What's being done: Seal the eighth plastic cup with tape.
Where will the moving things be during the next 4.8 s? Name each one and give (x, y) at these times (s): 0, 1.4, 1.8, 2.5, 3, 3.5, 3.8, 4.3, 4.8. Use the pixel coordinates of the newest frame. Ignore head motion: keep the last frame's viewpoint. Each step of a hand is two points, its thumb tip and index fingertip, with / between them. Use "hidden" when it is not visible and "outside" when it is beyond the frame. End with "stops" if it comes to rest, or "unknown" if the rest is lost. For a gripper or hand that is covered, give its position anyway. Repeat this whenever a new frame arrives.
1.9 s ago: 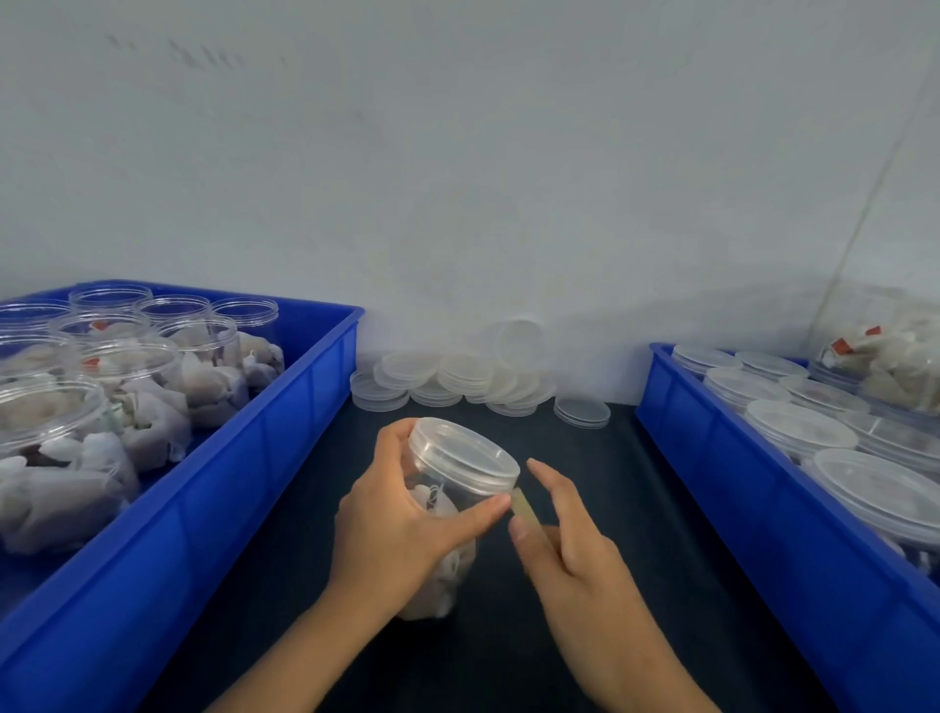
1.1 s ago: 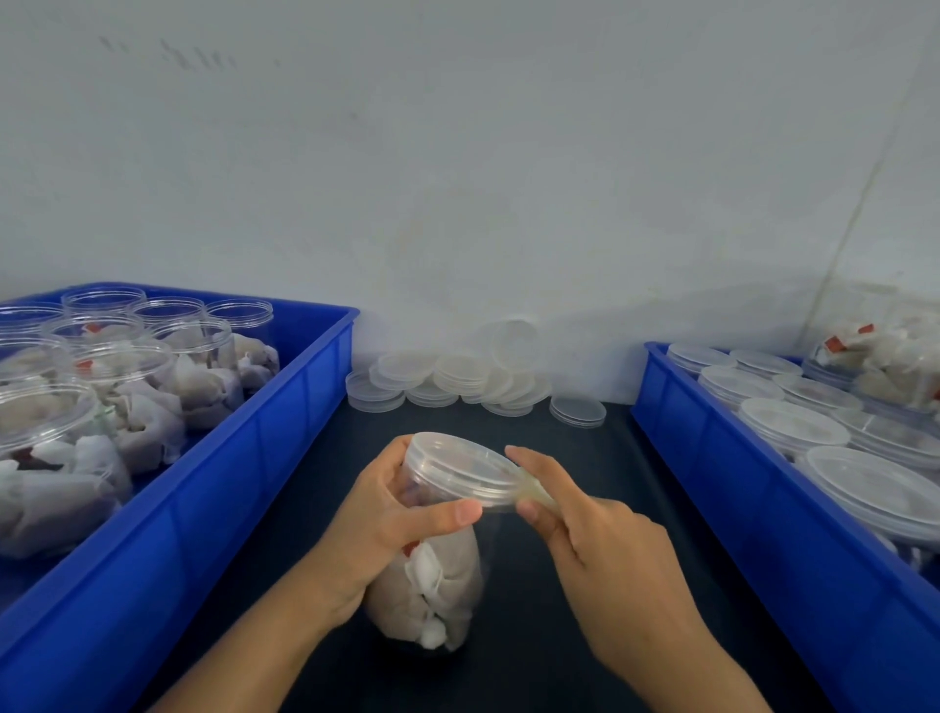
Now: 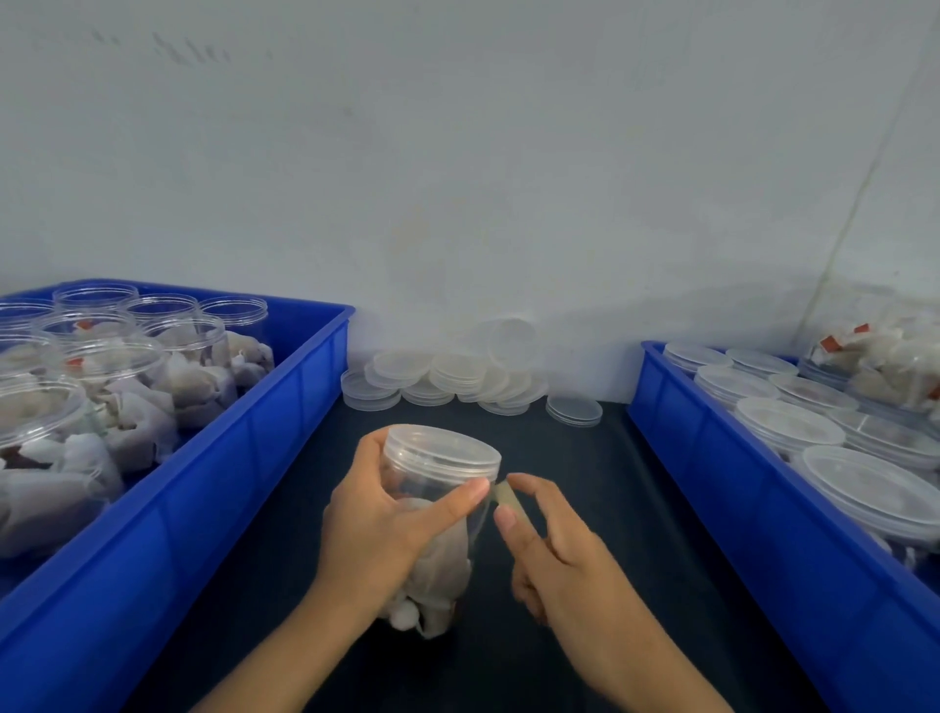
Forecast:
clear lidded plastic cup of tea bags: (432, 529) (430, 531) (415, 532) (429, 538) (444, 515) (427, 522) (436, 537) stops
roll of clear tape: (517, 513) (512, 507) (508, 516) (526, 496) (533, 515) (524, 506) (538, 494) (529, 494) (529, 511)
left hand: (486, 497)/(428, 434) (496, 518)/(439, 427) (458, 509)/(426, 438) (467, 525)/(435, 434) (507, 501)/(439, 393) (485, 505)/(434, 426) (479, 519)/(457, 442) (469, 499)/(448, 439) (497, 507)/(442, 420)
right hand: (490, 510)/(490, 462) (494, 504)/(500, 426) (497, 509)/(520, 565) (511, 487)/(527, 513) (506, 500)/(499, 426) (505, 493)/(516, 424) (517, 489)/(515, 423) (510, 495)/(503, 467) (520, 492)/(532, 419)

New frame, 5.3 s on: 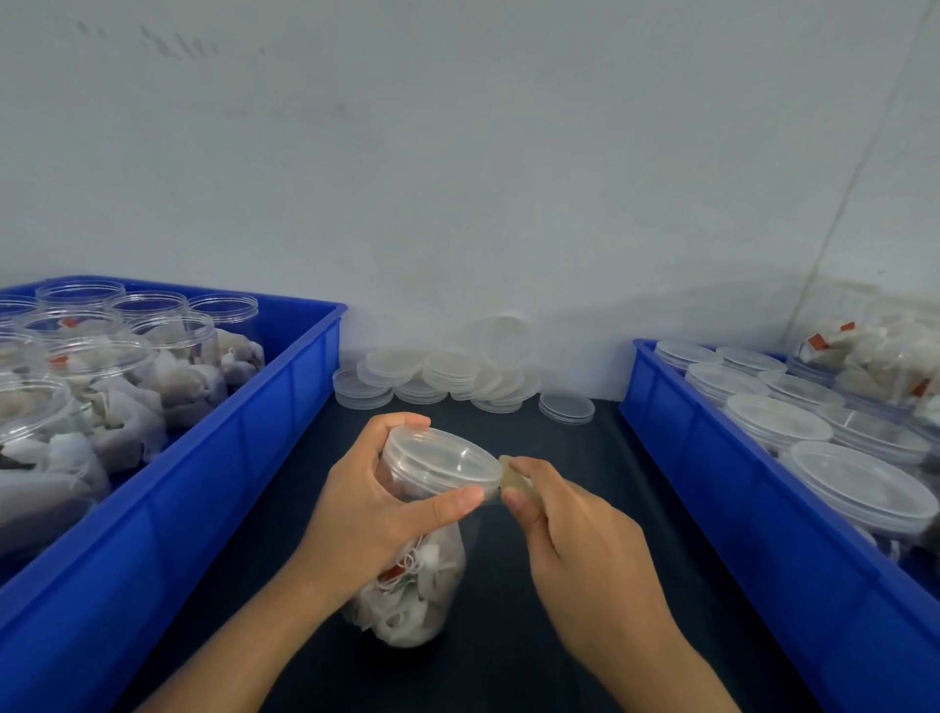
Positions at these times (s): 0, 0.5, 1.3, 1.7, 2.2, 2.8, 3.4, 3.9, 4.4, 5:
clear lidded plastic cup of tea bags: (420, 538) (428, 537) (439, 513) (452, 511) (460, 512) (460, 516) (400, 513) (421, 506) (456, 515) (469, 488)
roll of clear tape: (521, 485) (533, 481) (529, 495) (528, 490) (551, 497) (539, 487) (501, 487) (516, 495) (542, 492) (540, 480)
left hand: (480, 511)/(442, 422) (503, 525)/(439, 412) (525, 550)/(454, 429) (535, 553)/(471, 434) (543, 548)/(477, 441) (534, 572)/(479, 447) (456, 472)/(408, 386) (506, 490)/(452, 394) (542, 487)/(460, 400) (557, 490)/(461, 399)
right hand: (514, 474)/(491, 448) (482, 509)/(485, 436) (521, 497)/(518, 517) (512, 513)/(518, 514) (520, 492)/(523, 513) (516, 493)/(524, 507) (498, 491)/(505, 523) (506, 499)/(505, 534) (530, 478)/(533, 527) (543, 494)/(535, 517)

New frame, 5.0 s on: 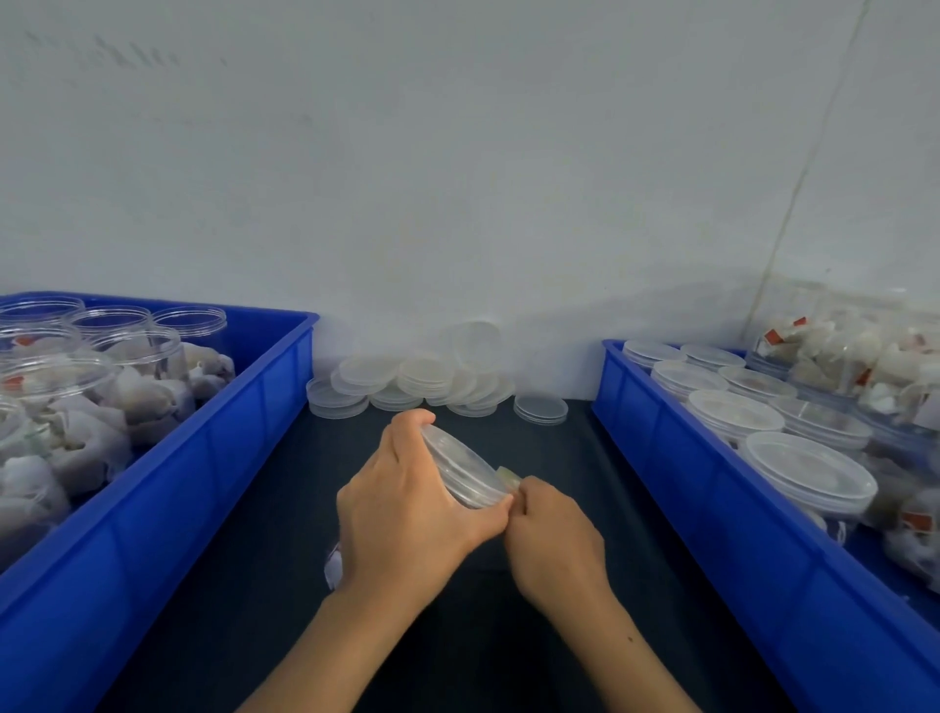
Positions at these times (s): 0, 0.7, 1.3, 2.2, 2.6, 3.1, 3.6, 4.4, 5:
clear lidded plastic cup of tea bags: (441, 492) (417, 480) (432, 498) (414, 528) (413, 544) (394, 535) (393, 535) (399, 536) (404, 537)
roll of clear tape: (511, 481) (512, 485) (509, 480) (536, 485) (557, 495) (516, 517) (515, 531) stops
left hand: (525, 490)/(431, 405) (494, 477)/(405, 396) (513, 526)/(453, 431) (492, 520)/(427, 435) (475, 522)/(425, 443) (439, 497)/(384, 434) (437, 500)/(389, 437) (435, 501)/(395, 438) (440, 509)/(404, 441)
right hand: (515, 495)/(508, 518) (492, 486)/(507, 515) (496, 513)/(490, 522) (496, 483)/(496, 488) (502, 487)/(518, 512) (453, 535)/(481, 526) (478, 474)/(449, 473) (471, 470)/(467, 477) (453, 479)/(456, 481)

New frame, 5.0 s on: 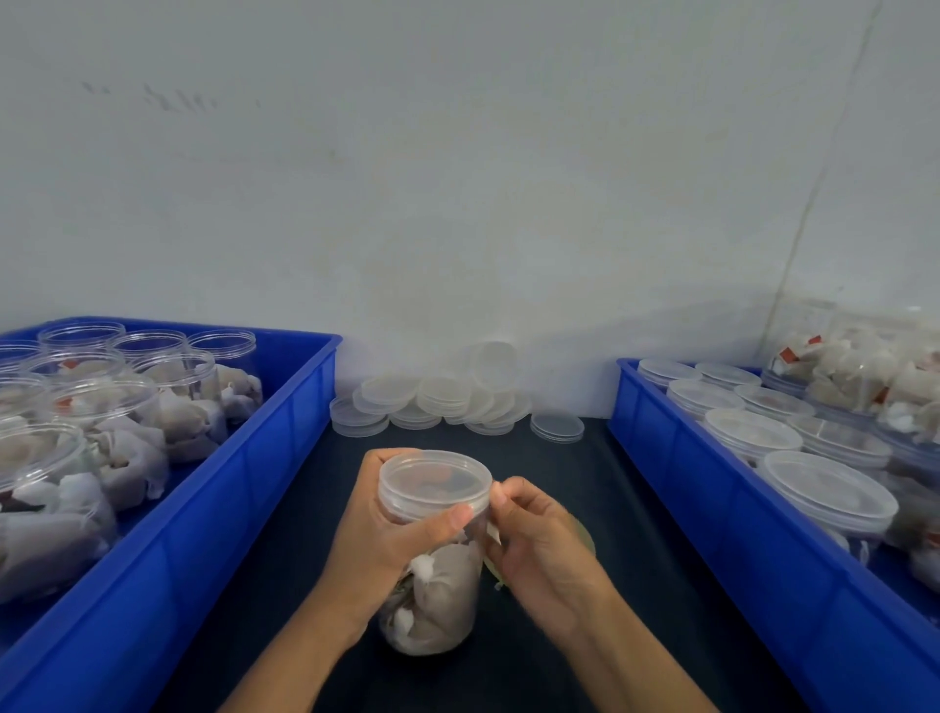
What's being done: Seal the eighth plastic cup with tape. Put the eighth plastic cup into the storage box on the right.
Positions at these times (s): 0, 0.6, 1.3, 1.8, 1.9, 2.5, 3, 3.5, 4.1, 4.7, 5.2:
clear lidded plastic cup of tea bags: (433, 553) (447, 547) (845, 392) outside outside outside outside hidden hidden hidden hidden
clear plastic cup of tea bags: (41, 515) (41, 515) (41, 515) (41, 515) (41, 515) (41, 515) (41, 515) (41, 515) (37, 514) (32, 514) (53, 378)
left hand: (469, 526)/(430, 459) (481, 543)/(419, 459) outside/(784, 287) outside/(930, 426) outside/(930, 449) outside/(913, 483) outside/(923, 503) (694, 429)/(675, 425) (147, 434)/(145, 426) (19, 516)/outside (99, 364)/outside
right hand: (479, 497)/(481, 499) (493, 472)/(465, 469) outside/(843, 308) outside outside outside outside (837, 413)/(845, 393) (231, 412)/(195, 411) (49, 486)/(70, 482) (57, 416)/(65, 368)

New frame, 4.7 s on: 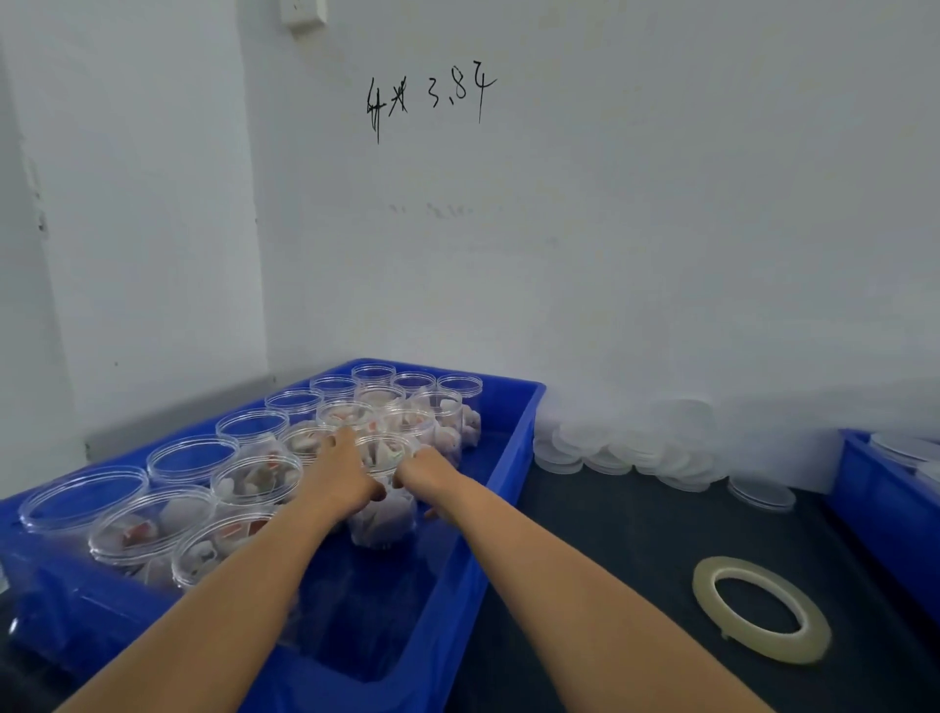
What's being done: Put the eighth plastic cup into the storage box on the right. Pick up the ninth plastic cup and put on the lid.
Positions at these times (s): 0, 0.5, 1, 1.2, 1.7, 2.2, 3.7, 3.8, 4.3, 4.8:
clear plastic cup of tea bags: (380, 492) (434, 409) (672, 475) (675, 518) (665, 522) (657, 509) (677, 526) (687, 531) (694, 549) (681, 551)
translucent round plastic lid: (761, 492) (761, 492) (761, 492) (761, 492) (761, 492) (761, 492) (748, 502) (751, 505) (756, 533) (746, 544)
left hand: (383, 493)/(353, 433) (459, 404)/(390, 316) (700, 463)/(600, 375) (696, 511)/(629, 442) (683, 585)/(636, 513) (684, 561)/(630, 500) (699, 585)/(641, 490) (708, 592)/(641, 508) (690, 563)/(632, 501) (660, 527)/(651, 509)
right hand: (402, 476)/(402, 475) (442, 434)/(444, 405) (630, 481)/(676, 423) (645, 521)/(696, 469) (635, 542)/(689, 488) (776, 516)/(805, 505) (747, 506)/(752, 493) (747, 515)/(743, 493) (741, 537)/(739, 504) (732, 536)/(735, 520)

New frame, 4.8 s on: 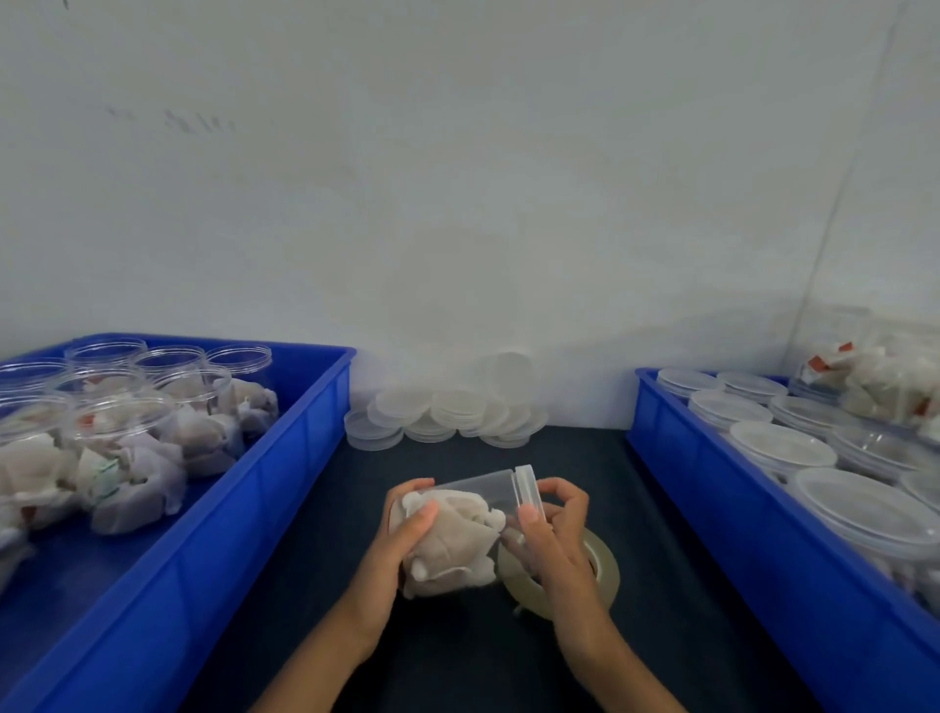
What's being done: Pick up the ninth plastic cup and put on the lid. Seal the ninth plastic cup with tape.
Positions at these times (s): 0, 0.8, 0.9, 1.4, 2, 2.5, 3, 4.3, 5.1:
roll of clear tape: (560, 572) (560, 572) (560, 572) (560, 572) (560, 572) (557, 562) (545, 562) (558, 538) (562, 532)
clear plastic cup of tea bags: (463, 534) (463, 531) (461, 536) (475, 526) (457, 506) (455, 514) stops
translucent round plastic lid: (532, 510) (533, 515) (530, 516) (545, 501) (467, 459) (455, 463) stops
left hand: (442, 508)/(445, 484) (442, 503)/(447, 486) (443, 504)/(449, 497) (459, 505)/(449, 485) (484, 555)/(425, 502) (470, 504)/(392, 447) (531, 576)/(528, 567) (562, 607)/(538, 555) (478, 520)/(503, 522)
right hand: (513, 507)/(525, 483) (514, 484)/(515, 438) (522, 510)/(518, 446) (539, 469)/(519, 435) (525, 495)/(524, 451) (527, 591)/(544, 588) (531, 582)/(542, 592) (549, 561)/(541, 577) (549, 532)/(546, 563)

